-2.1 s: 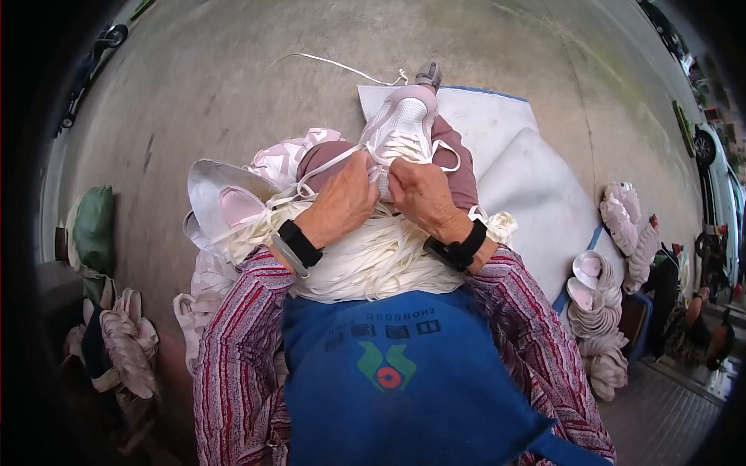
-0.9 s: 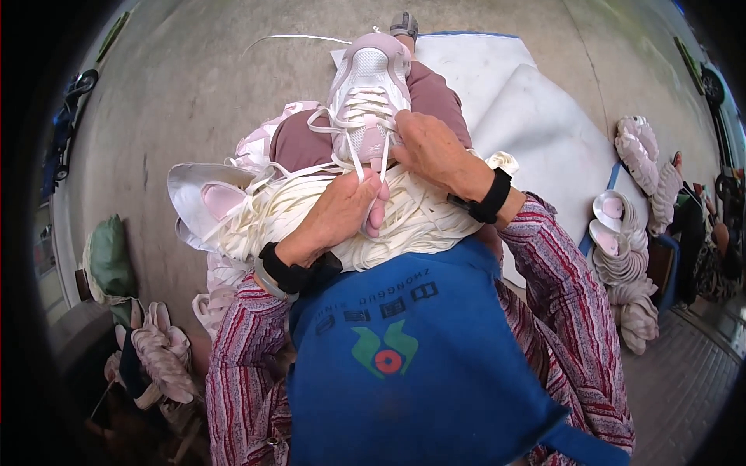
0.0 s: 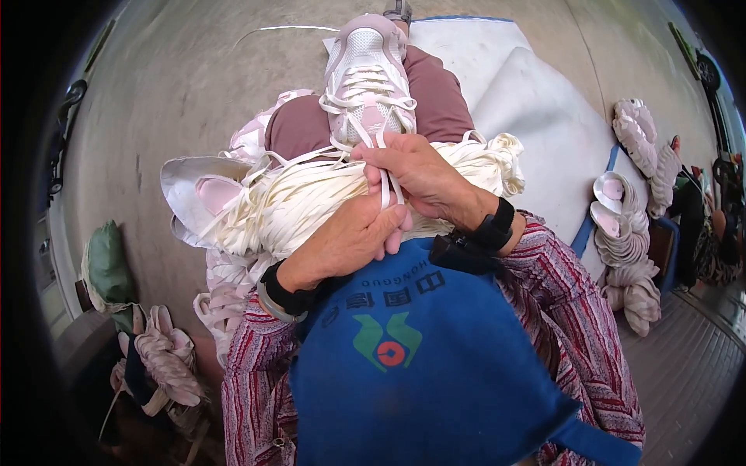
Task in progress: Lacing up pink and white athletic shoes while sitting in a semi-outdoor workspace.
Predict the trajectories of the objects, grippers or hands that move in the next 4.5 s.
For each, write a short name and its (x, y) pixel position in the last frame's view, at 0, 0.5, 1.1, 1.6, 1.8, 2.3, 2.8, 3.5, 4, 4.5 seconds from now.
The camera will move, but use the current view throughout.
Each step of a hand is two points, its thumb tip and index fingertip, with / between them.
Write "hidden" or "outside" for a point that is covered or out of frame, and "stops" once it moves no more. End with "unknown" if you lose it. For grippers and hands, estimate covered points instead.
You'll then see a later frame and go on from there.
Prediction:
left hand: (404, 207)/(403, 229) (369, 133)/(380, 139) (367, 166)/(380, 161) (388, 184)/(387, 179) (331, 166)/(338, 167) (259, 145)/(263, 169) (181, 150)/(185, 173) (278, 161)/(282, 158) (292, 149)/(290, 157) (305, 146)/(306, 142)
right hand: (357, 160)/(354, 171) (352, 208)/(346, 208) (403, 151)/(390, 142) (403, 140)/(398, 156) (441, 110)/(428, 128) (451, 123)/(445, 128) (457, 105)/(448, 114) (445, 142)/(435, 139) (434, 123)/(432, 121) (399, 129)/(409, 107)

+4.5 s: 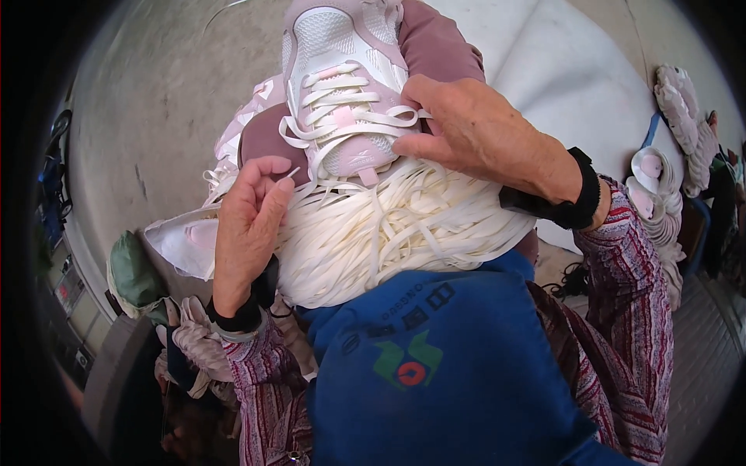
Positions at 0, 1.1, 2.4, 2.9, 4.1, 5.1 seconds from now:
flat white shoelace: (347, 123) (340, 133) (350, 136) (347, 134) (338, 140) (354, 123)
left hand: (287, 184)/(288, 172) (308, 182)/(301, 184) (274, 200)/(271, 189) (286, 204)/(291, 181) (217, 208)/(229, 189) (296, 163)/(294, 154)
right hand: (406, 144)/(417, 107) (389, 150)/(402, 129) (432, 145)/(432, 137) (429, 152)/(428, 146) (402, 139)/(410, 124) (439, 107)/(447, 106)

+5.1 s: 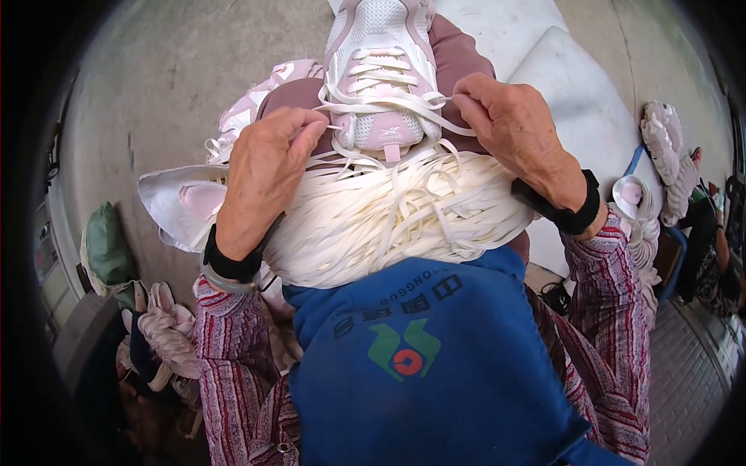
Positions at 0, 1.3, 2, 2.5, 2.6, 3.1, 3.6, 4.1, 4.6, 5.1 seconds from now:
pink and white laced shoe upper: (380, 77) (379, 79) (382, 77) (382, 75) (381, 75) (380, 72) (386, 65) (380, 61) (385, 67) (379, 70)
flat white shoelace: (382, 101) (380, 100) (388, 96) (383, 94) (382, 92) (382, 87) (395, 85) (385, 80) (392, 77) (328, 101)
left hand: (319, 128)/(316, 122) (332, 127)/(328, 127) (333, 130)/(326, 124) (346, 134)/(331, 128) (344, 132)/(334, 125) (346, 133)/(353, 120) (419, 139)/(417, 128) (413, 117)/(404, 121) (355, 13)/(359, 20) (388, 177)/(384, 160)
right hand: (461, 101)/(466, 102) (481, 97)/(474, 92) (455, 120)/(452, 110) (439, 112)/(440, 106) (433, 109)/(434, 104) (428, 114)/(438, 104) (450, 130)/(454, 122) (437, 132)/(441, 116) (425, 127)/(444, 86) (404, 60)/(421, 58)

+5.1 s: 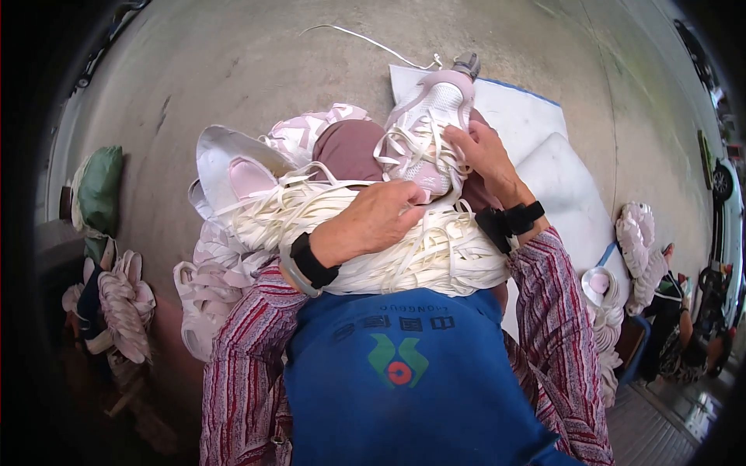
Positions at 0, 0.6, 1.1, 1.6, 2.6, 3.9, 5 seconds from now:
pink and white laced shoe upper: (429, 137) (429, 140) (433, 143) (394, 156) (359, 208) (329, 179) (387, 208)
left hand: (421, 214)/(420, 203) (414, 241)/(407, 223) (362, 231)/(350, 194) (264, 222)/(264, 229) (339, 269)/(333, 260) (339, 233)/(329, 229) (317, 229)/(313, 177)
right hand: (454, 136)/(461, 138) (455, 117)/(448, 112) (445, 155)/(437, 129) (383, 166)/(380, 157) (479, 189)/(462, 173) (347, 205)/(353, 208) (430, 237)/(442, 194)

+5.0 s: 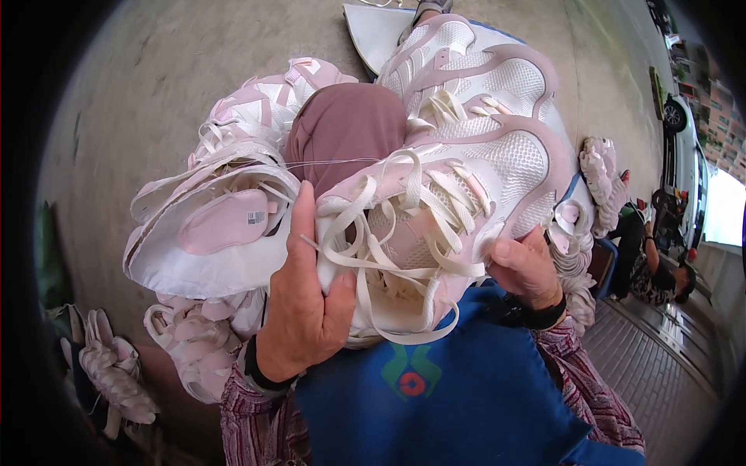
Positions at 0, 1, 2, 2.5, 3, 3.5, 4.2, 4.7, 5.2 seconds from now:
pink and white laced shoe upper: (437, 221) (473, 185) (461, 190) (461, 184) (460, 178) (368, 177) (515, 108) (490, 127) (382, 98)
flat white shoelace: (408, 221) (408, 221) (451, 175) (445, 173) (442, 162) (281, 214) (281, 214) (281, 214) hidden
left hand: (344, 270)/(313, 192) (415, 178)/(424, 125) (380, 142)/(384, 146) (381, 151)/(384, 141) (355, 147)/(352, 138) (231, 298)/(212, 280) (156, 232)/(141, 217) (389, 233)/(385, 193) (420, 295)/(411, 281)
right hand: (494, 249)/(483, 184) (521, 193)/(488, 141) (519, 190)/(485, 139) (517, 186)/(480, 140) (523, 189)/(482, 145) (389, 224)/(355, 185) (436, 122)/(426, 77) (520, 112)/(504, 104) (319, 35)/(315, 35)

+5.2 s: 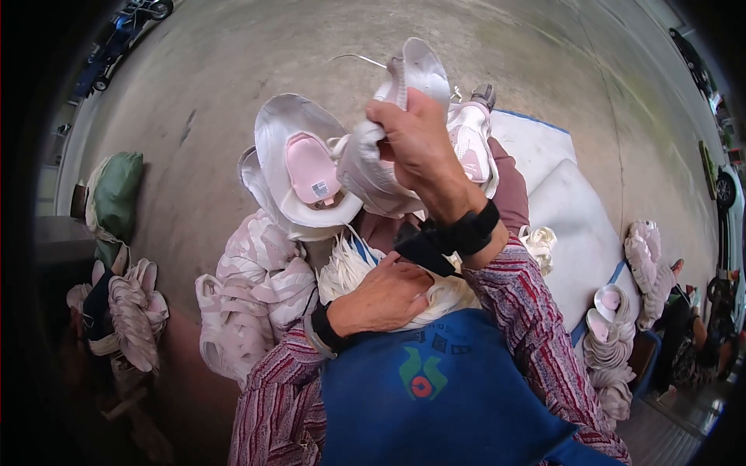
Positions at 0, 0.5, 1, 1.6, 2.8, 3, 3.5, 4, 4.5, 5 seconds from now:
pink and white laced shoe upper: (390, 140) (363, 115) (368, 118) (326, 176) stops
pink and white unlaced shoe upper: (469, 142) (469, 142) (469, 142) (474, 153) (466, 163) (459, 164) stops
bundle of cream shoelaces: (402, 280) (402, 280) (402, 280) (402, 280) (402, 280) (402, 280) (442, 279) (469, 274) stops
left hand: (420, 300)/(417, 291) (387, 274)/(396, 258) (395, 207)/(406, 176) (353, 218)/(349, 215) (440, 209)/(437, 174) (438, 231)/(437, 193) (426, 221)/(432, 204) (503, 277)/(504, 234) (519, 277)/(528, 233) (518, 271)/(533, 238)
right hand: (367, 110)/(367, 111) (315, 114)/(321, 116) (431, 167)/(425, 162) (472, 180)/(482, 169) (483, 209)/(487, 193) (483, 214)/(488, 195) (511, 246)/(512, 231) (553, 251)/(552, 244) (545, 254)/(538, 243) (547, 250)/(544, 246)

